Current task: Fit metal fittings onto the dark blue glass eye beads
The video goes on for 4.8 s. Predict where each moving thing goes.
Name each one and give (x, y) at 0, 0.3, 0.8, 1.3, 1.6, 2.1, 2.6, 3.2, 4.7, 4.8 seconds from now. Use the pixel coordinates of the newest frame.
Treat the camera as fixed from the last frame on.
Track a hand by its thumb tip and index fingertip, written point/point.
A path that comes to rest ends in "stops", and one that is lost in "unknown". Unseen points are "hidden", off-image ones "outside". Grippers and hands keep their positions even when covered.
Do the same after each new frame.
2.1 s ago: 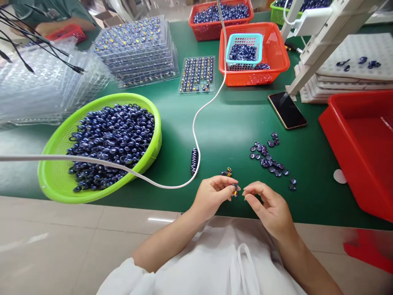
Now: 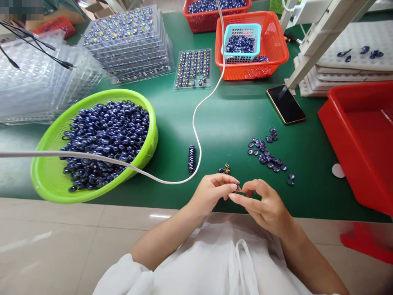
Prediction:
dark blue bead assembly with gold fitting: (238, 188) (239, 188) (239, 186) (239, 197) (240, 195) (239, 195) (241, 193) (242, 192) (232, 186) (230, 185)
round dark blue cap: (290, 183) (290, 183) (290, 183) (290, 183) (290, 183) (290, 183) (290, 183) (290, 183) (235, 182) (234, 181)
left hand: (238, 186)/(238, 184) (240, 188)/(240, 186) (242, 186)/(240, 183) (242, 191)/(241, 187) (242, 194)/(244, 189) (239, 194)/(244, 189) (237, 193)/(245, 187) (237, 192)/(246, 190) (234, 183)/(233, 180) (233, 182)/(231, 180)
right hand: (245, 198)/(231, 200) (245, 197)/(234, 198) (249, 198)/(234, 197) (247, 199)/(242, 198) (249, 195)/(245, 194) (246, 196)/(244, 194) (246, 190)/(244, 189) (244, 189)/(242, 191) (241, 187)/(237, 181) (240, 188)/(235, 182)

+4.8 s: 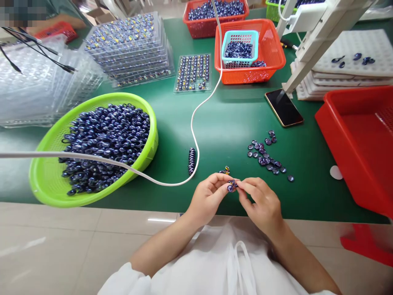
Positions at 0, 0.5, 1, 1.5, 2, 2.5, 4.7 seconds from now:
dark blue bead assembly with gold fitting: (232, 187) (235, 189) (240, 190) (242, 192) (239, 195) (240, 189) hidden
round dark blue cap: (235, 184) (238, 186) (240, 186) (242, 189) (240, 192) (240, 185) hidden
left hand: (234, 184)/(232, 182) (238, 187)/(236, 181) (235, 189)/(241, 185) (236, 194)/(245, 187) (235, 194)/(243, 192) (238, 194)/(240, 184) (106, 155)/(77, 140)

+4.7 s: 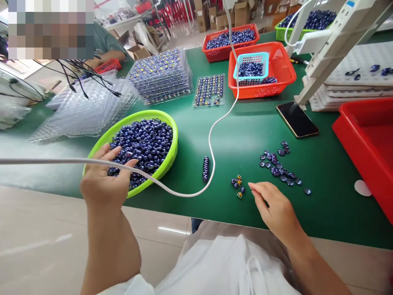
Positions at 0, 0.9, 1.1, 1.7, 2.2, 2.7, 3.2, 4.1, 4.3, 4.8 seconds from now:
dark blue bead assembly with gold fitting: (241, 193) (251, 208) (250, 212) hidden hidden hidden (249, 204) stops
dark blue ring piece: hidden hidden hidden hidden hidden (229, 187) (249, 193) (250, 198) (250, 200) hidden
left hand: (139, 161)/(122, 148) (251, 210)/(251, 201) (252, 212)/(250, 202) (235, 203)/(232, 194) (205, 182)/(210, 180) (228, 189)/(229, 185) (250, 196)/(248, 194) (250, 203)/(254, 196) stops
right hand: (255, 193)/(247, 185) (252, 215)/(248, 201) (252, 214)/(245, 207) (257, 209)/(255, 211) (253, 205)/(253, 209) (246, 210)/(244, 212) (256, 206)/(253, 207) (253, 198)/(254, 201) (252, 200)/(255, 205) (249, 199)/(256, 205)

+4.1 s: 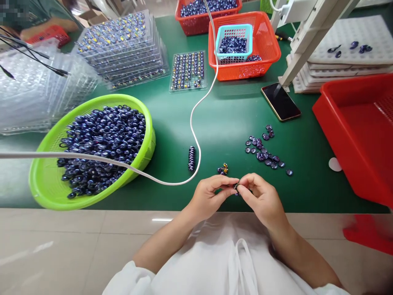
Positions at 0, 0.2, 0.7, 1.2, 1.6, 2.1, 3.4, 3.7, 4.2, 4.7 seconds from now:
left hand: (235, 191)/(240, 183) (235, 191)/(239, 183) (234, 193)/(241, 185) (232, 184)/(231, 181) (232, 187)/(233, 185) (237, 189)/(240, 182) (242, 190)/(242, 187) stops
right hand: (239, 185)/(240, 188) (238, 188)/(241, 192) (235, 187)/(242, 191) (242, 187)/(240, 187) (239, 193)/(233, 191) (239, 185)/(241, 187) (247, 201)/(236, 201) (248, 195)/(242, 194) (246, 193)/(239, 189) (244, 192)/(239, 188)

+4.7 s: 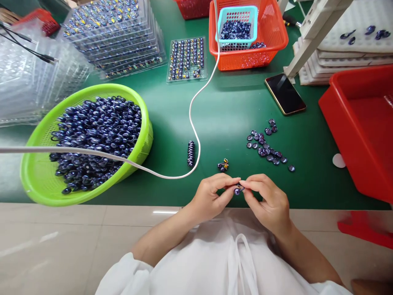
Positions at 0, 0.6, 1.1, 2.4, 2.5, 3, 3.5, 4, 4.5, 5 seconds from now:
dark blue bead assembly with gold fitting: (238, 189) (242, 190) (241, 189) (237, 182) (234, 180) (232, 180) (239, 181) (239, 186) (236, 190) (240, 182)
round dark blue cap: (291, 168) (291, 168) (291, 168) (240, 175) (237, 175) (235, 178) (238, 179) (238, 183) (235, 187) (240, 181)
left hand: (236, 188)/(245, 182) (237, 189)/(246, 182) (239, 186)/(243, 183) (239, 181)/(239, 178) (237, 180)/(237, 176) (234, 178)/(233, 173) (233, 184)/(239, 175) (233, 187)/(242, 179) (231, 188)/(240, 185) (240, 188)/(239, 181)
right hand: (246, 189)/(241, 185) (245, 186)/(242, 186) (250, 184)/(248, 186) (244, 177)/(240, 170) (243, 178)/(238, 171) (242, 183)/(239, 180) (241, 180)/(238, 178) (240, 183)/(237, 177) (236, 184)/(231, 179) (244, 185)/(239, 180)

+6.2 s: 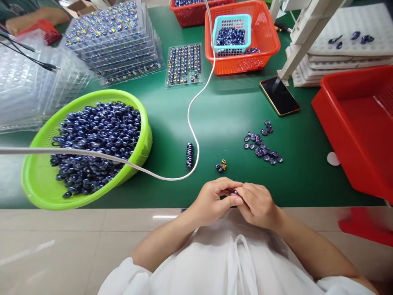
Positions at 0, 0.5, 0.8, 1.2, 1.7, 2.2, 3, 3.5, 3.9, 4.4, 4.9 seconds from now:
dark blue bead assembly with gold fitting: (236, 193) (204, 198) (103, 165) hidden hidden hidden hidden hidden hidden hidden hidden
dark blue bead assembly with gold fitting: (223, 165) (223, 165) (223, 165) (223, 165) (225, 169) (227, 174) (239, 185) (231, 193) stops
left hand: (243, 201)/(246, 189) (214, 214)/(214, 183) (108, 164)/(104, 155) (139, 147)/(140, 134) (224, 167)/(228, 164) (228, 168)/(229, 166) (235, 189)/(236, 183) (234, 196)/(233, 190) (232, 195)/(235, 192) (191, 168)/(194, 164) (187, 166)/(189, 167)
right hand: (238, 197)/(232, 196) (215, 203)/(200, 191) (216, 206)/(202, 196) (231, 197)/(221, 193) (236, 188)/(228, 184) (230, 184)/(233, 172) (244, 181)/(239, 182) (238, 196)/(230, 192) (237, 192)/(233, 191) (238, 188)/(238, 194) (238, 189)/(238, 195)

